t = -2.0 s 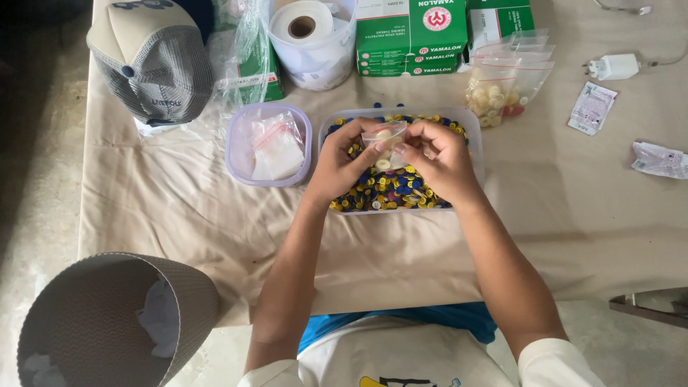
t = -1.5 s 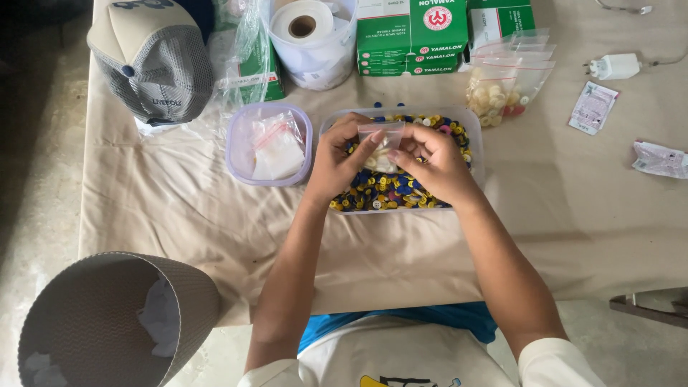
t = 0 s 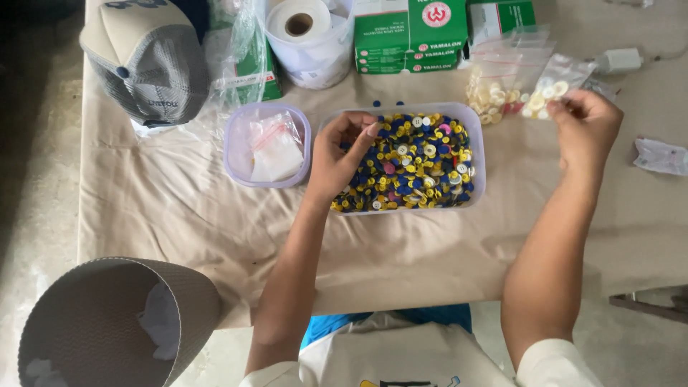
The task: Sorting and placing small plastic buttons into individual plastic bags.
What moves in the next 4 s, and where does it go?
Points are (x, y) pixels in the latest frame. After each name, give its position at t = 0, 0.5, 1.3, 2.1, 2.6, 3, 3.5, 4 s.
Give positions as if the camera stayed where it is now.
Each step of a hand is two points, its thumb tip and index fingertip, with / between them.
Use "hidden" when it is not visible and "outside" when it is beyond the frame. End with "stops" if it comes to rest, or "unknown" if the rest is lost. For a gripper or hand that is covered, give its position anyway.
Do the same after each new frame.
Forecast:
zip bag filled with cream buttons: (554, 88) (528, 96) (521, 94) (514, 89) stops
small clear zip bag with red seal: (274, 146) (274, 146) (274, 146) (274, 146) (274, 146) (278, 146) (284, 135) (395, 151)
left hand: (375, 127)/(375, 125) (376, 130)/(376, 126) (377, 129)/(378, 129) (378, 131)/(377, 126) (261, 120)/(260, 110) (267, 139)/(260, 120) (263, 105)/(258, 99) (392, 150)/(394, 137)
right hand: (550, 102)/(560, 96) (526, 109)/(536, 99) (514, 108)/(528, 94) (499, 108)/(522, 112) (507, 94)/(516, 99) (504, 96)/(512, 99) (509, 91)/(514, 95) (402, 156)/(408, 117)

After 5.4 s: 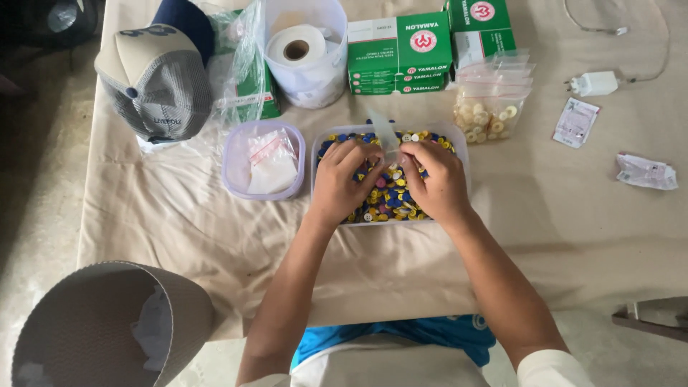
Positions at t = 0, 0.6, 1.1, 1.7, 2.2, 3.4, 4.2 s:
small clear zip bag with red seal: (385, 138) (391, 161) (388, 160) (388, 163) (388, 164) (390, 159) (383, 161)
left hand: (388, 162)/(383, 154) (398, 171)/(394, 135) (397, 172)/(393, 137) (397, 170)/(394, 138) (398, 172)/(393, 136) (396, 173)/(394, 139) (381, 160)/(389, 150)
right hand: (403, 153)/(398, 155) (399, 159)/(395, 160) (403, 155)/(398, 160) (403, 155)/(399, 160) (403, 155)/(399, 160) (393, 166)/(395, 163) (387, 170)/(390, 167)

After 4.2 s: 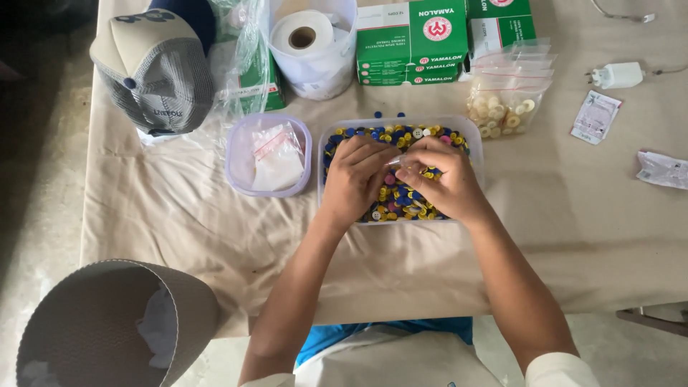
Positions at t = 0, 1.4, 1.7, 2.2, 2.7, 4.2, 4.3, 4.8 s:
small clear zip bag with red seal: (394, 162) (325, 137) (328, 136) (323, 137) (311, 146) (316, 144) stops
left hand: (391, 160)/(400, 150) (313, 137)/(332, 116) (315, 136)/(334, 117) (308, 137)/(333, 117) (289, 137)/(311, 110) (298, 136)/(320, 111) (299, 137)/(322, 113) (304, 138)/(326, 115)
right hand: (397, 171)/(401, 167) (403, 148)/(393, 140) (406, 146)/(395, 144) (413, 169)/(404, 163) (340, 209)/(339, 178) (364, 197)/(359, 174) (374, 183)/(365, 170) (416, 158)/(401, 152)

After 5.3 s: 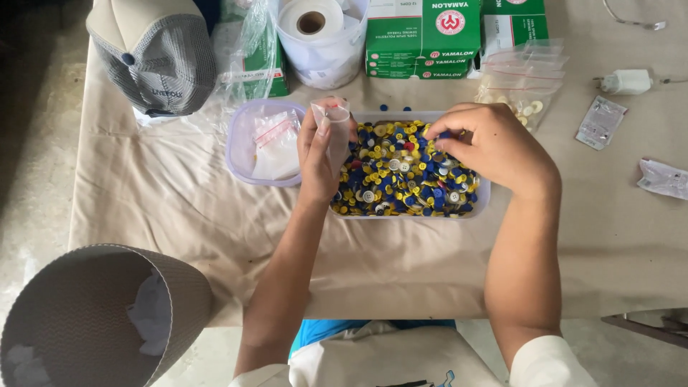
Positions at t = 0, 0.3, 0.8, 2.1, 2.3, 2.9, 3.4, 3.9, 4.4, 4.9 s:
small clear zip bag with red seal: (334, 126) (348, 126) (357, 119) (368, 143) (348, 138) (372, 111) (379, 115) (376, 114) (359, 112) (374, 128)
white button: (404, 167) (404, 167) (390, 162) (363, 164) (359, 164) (378, 129) (386, 133) (387, 134) hidden hidden
left hand: (322, 123)/(342, 102) (346, 126)/(357, 104) (358, 127)/(365, 108) (356, 132)/(390, 131) (317, 118)/(353, 104) (365, 123)/(363, 139) (377, 126)/(378, 138) (375, 125)/(379, 131) (366, 122)/(369, 128) (368, 126)/(392, 113)
right hand: (442, 141)/(427, 133) (413, 153)/(407, 148) (392, 158)/(393, 159) (388, 123)/(385, 101) (369, 152)/(374, 141) (435, 160)/(430, 136) (420, 166)/(426, 157) (419, 145)/(413, 138) (403, 152)/(410, 159) (446, 117)/(447, 117)

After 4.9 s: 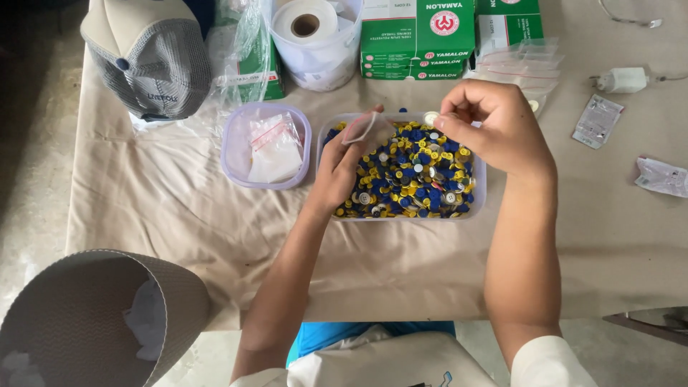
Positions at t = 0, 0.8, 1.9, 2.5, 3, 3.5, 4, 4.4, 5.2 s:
small clear zip bag with red seal: (368, 131) (386, 159) (382, 132) (327, 106) (324, 103) (322, 104) (325, 102) (335, 112) (343, 119)
cream button: (431, 118) (401, 139) hidden hidden hidden hidden hidden hidden hidden
left hand: (361, 129)/(385, 116) (388, 156)/(406, 148) (389, 152)/(385, 150) (352, 121)/(346, 128) (347, 119)/(343, 127) (343, 119)/(342, 126) (345, 119)/(341, 108) (354, 120)/(350, 117) (362, 121)/(361, 124)
right hand: (439, 119)/(440, 119) (406, 133)/(397, 133) (418, 114)/(417, 99) (382, 160)/(370, 134) (396, 136)/(383, 123) (367, 194)/(354, 155) (409, 138)/(392, 132) (422, 134)/(408, 124) (401, 152)/(380, 130)

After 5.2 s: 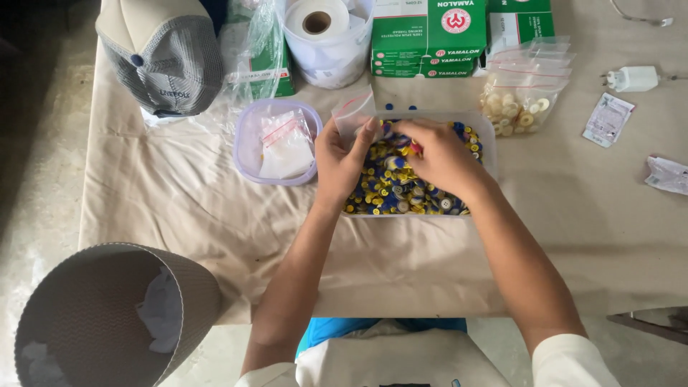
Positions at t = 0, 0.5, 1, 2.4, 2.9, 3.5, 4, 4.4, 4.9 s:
small clear zip bag with red seal: (356, 116) (360, 114) (361, 113) (371, 115) (378, 121) (401, 136) (396, 138) (367, 147) (413, 120)
left hand: (375, 119)/(374, 122) (370, 121)/(368, 98) (347, 123)/(374, 97) (375, 130)/(378, 104) (388, 133)/(381, 107) (413, 158)/(402, 114) (411, 159)/(402, 116) (393, 134)/(370, 142) (405, 148)/(397, 148)
right hand: (411, 149)/(391, 128) (422, 131)/(406, 124) (394, 170)/(393, 169) (402, 156)/(396, 154) (390, 176)/(384, 175) (424, 120)/(412, 116) (402, 118)/(400, 112) (375, 181)/(385, 145) (410, 156)/(406, 142)

